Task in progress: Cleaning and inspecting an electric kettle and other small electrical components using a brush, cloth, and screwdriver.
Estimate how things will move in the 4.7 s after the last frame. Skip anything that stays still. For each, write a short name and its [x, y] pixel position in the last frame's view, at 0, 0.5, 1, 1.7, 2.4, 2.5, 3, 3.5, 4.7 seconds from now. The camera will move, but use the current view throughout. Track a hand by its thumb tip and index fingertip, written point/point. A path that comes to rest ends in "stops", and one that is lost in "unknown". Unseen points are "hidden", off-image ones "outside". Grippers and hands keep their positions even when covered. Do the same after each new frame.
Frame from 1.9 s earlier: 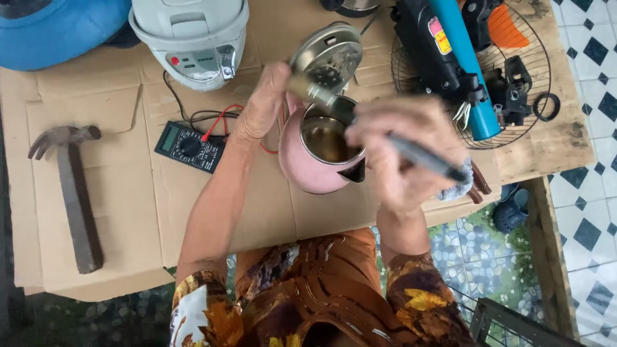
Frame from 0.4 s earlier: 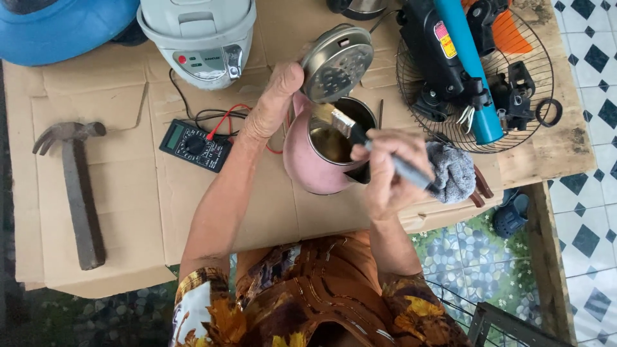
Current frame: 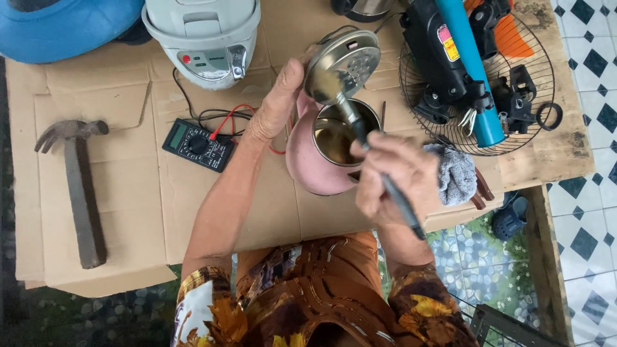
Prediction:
paintbrush with gray and black handle: [366, 147] [458, 83] [462, 55] [452, 85] [475, 59] [466, 70] [406, 123] [354, 156] [368, 132]
left hand: [295, 63]/[329, 48] [299, 69]/[336, 59] [302, 77]/[342, 62] [300, 68]/[321, 52] [301, 71]/[335, 56] [301, 72]/[332, 55] [299, 72]/[330, 53] [304, 70]/[338, 56] [300, 68]/[329, 51]
right hand: [359, 180]/[369, 153] [453, 65]/[457, 63] [484, 42]/[476, 34] [445, 72]/[449, 67] [499, 48]/[480, 45] [487, 66]/[483, 55] [413, 113]/[410, 111] [349, 160]/[352, 156] [361, 128]/[367, 123]

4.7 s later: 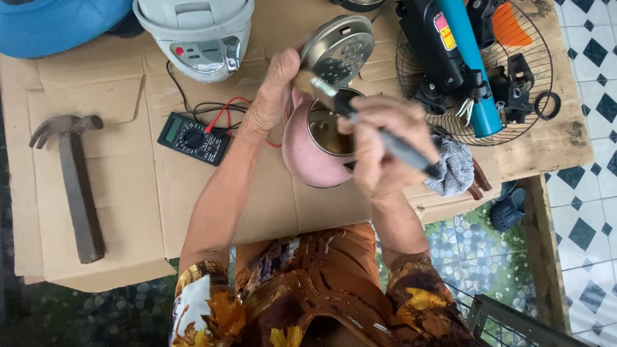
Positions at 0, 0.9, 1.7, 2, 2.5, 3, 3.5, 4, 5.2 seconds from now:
paintbrush with gray and black handle: [366, 122] [440, 116] [413, 122] [353, 135] [423, 102] [344, 156] [434, 107] [419, 113] [390, 105]
left hand: [296, 57]/[326, 39] [299, 58]/[333, 37] [295, 57]/[329, 48] [295, 57]/[326, 42] [292, 55]/[325, 48] [296, 53]/[328, 39] [299, 64]/[332, 43] [303, 60]/[335, 48] [301, 61]/[332, 50]
right hand: [360, 118]/[366, 113] [454, 105]/[447, 102] [413, 129]/[416, 120] [347, 139]/[351, 134] [423, 99]/[423, 91] [338, 159]/[340, 157] [436, 106]/[434, 102] [411, 106]/[415, 106] [372, 102]/[377, 98]

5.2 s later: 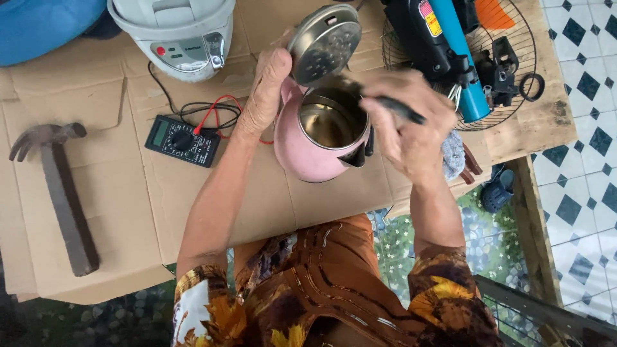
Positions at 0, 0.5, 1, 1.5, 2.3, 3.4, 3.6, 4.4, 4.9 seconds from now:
pink electric kettle: [320, 131] [323, 132] [323, 133] [325, 135] [327, 134] [326, 136] [341, 144] [344, 113] [343, 100]
paintbrush with gray and black handle: [378, 98] [385, 113] [366, 125] [358, 121] [500, 149] [443, 171] [481, 174] [438, 97] [418, 105]
left hand: [285, 56]/[317, 44] [293, 59]/[324, 49] [290, 59]/[317, 55] [294, 63]/[322, 55] [288, 65]/[320, 60] [301, 83]/[305, 44] [318, 114]/[301, 79] [346, 82]/[336, 45] [356, 45]/[336, 27]
right hand: [360, 95]/[365, 91] [381, 111]/[385, 105] [358, 124]/[362, 118] [351, 134]/[356, 123] [525, 131]/[501, 134] [457, 156]/[440, 165] [504, 161]/[491, 159] [442, 101]/[442, 93] [415, 112]/[397, 101]

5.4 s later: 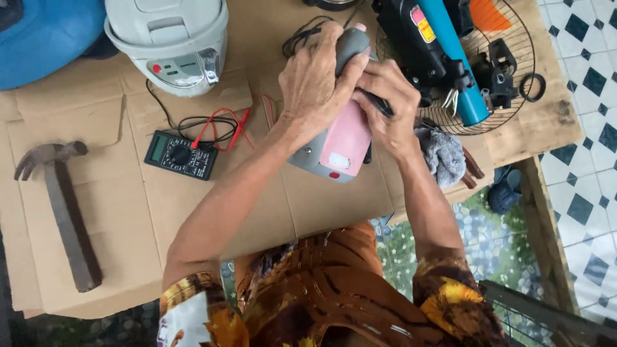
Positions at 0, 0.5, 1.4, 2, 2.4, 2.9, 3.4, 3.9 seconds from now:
pink electric kettle: [337, 120] [335, 108] [338, 110] [333, 101] [331, 100] [332, 100] [329, 103] [331, 106]
paintbrush with gray and black handle: [366, 96] [395, 100] [368, 188] [380, 192] [387, 187] [365, 157] [380, 160] [335, 177]
left hand: [360, 57]/[343, 34] [345, 51]/[327, 34] [352, 53]/[331, 42] [339, 56]/[329, 21] [333, 44]/[328, 15] [330, 50]/[325, 17] [325, 55]/[318, 20] [316, 69]/[303, 30]
right hand: [347, 94]/[350, 80] [387, 112]/[389, 105] [369, 208]/[367, 202] [381, 208]/[377, 201] [394, 207]/[380, 196] [369, 180]/[362, 170] [384, 181]/[379, 175] [336, 193]/[333, 190]

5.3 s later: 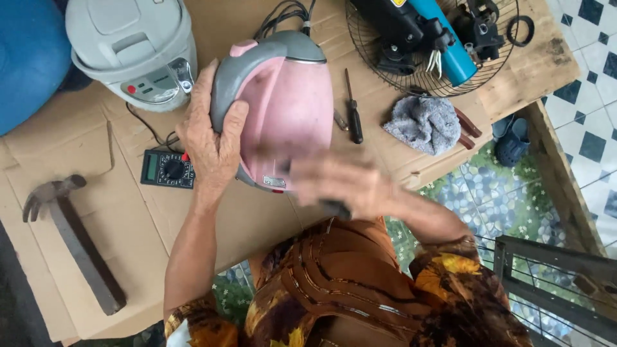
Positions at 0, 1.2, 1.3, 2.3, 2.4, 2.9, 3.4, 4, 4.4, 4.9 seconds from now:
pink electric kettle: [284, 114] [283, 119] [280, 119] [252, 133] [255, 133] [246, 140] [239, 139] [226, 145] [221, 150] [217, 148]
paintbrush with gray and black handle: [301, 175] [375, 108] [354, 164] [325, 132] [303, 190] [320, 155] [330, 152] [331, 174] [321, 139] [340, 165]
left hand: [242, 104]/[212, 67] [234, 107]/[207, 70] [228, 107]/[206, 74] [173, 119]/[157, 91] [176, 120]/[161, 93] [168, 135]/[151, 106] [151, 133]/[139, 113] [139, 140]/[130, 124] [124, 147]/[122, 128] [121, 144]/[121, 126]
right hand: [304, 190]/[291, 186] [377, 122]/[374, 114] [347, 181]/[346, 164] [330, 160]/[324, 153] [312, 202]/[302, 200] [334, 182]/[324, 168] [340, 168]/[332, 161] [334, 183]/[331, 183] [322, 151]/[318, 149] [343, 177]/[336, 176]

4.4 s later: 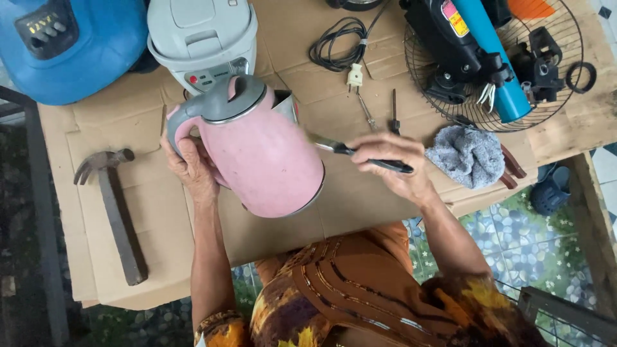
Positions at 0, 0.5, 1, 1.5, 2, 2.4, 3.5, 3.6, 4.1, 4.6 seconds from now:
pink electric kettle: [260, 149] [257, 146] [254, 148] [269, 151] [336, 143] [314, 180] [284, 124] [284, 123] [290, 128] [296, 134]
paintbrush with gray and black handle: [359, 153] [373, 181] [368, 158] [387, 137] [483, 159] [376, 172] [386, 139] [365, 179] [352, 183] [423, 93]
left hand: [178, 134]/[177, 116] [175, 130]/[176, 114] [173, 135]/[175, 119] [188, 144]/[197, 142] [316, 157]/[321, 161] [265, 181]/[269, 174] [210, 108]/[212, 92] [210, 108]/[212, 92] [220, 108]/[220, 93] [231, 109]/[233, 88]
right hand: [358, 165]/[354, 162] [374, 193]/[368, 191] [382, 149]/[377, 148] [397, 133]/[393, 131] [494, 158]/[489, 154] [399, 163]/[391, 163] [405, 140]/[389, 150] [387, 176]/[371, 177] [349, 181]/[345, 183] [421, 107]/[405, 119]

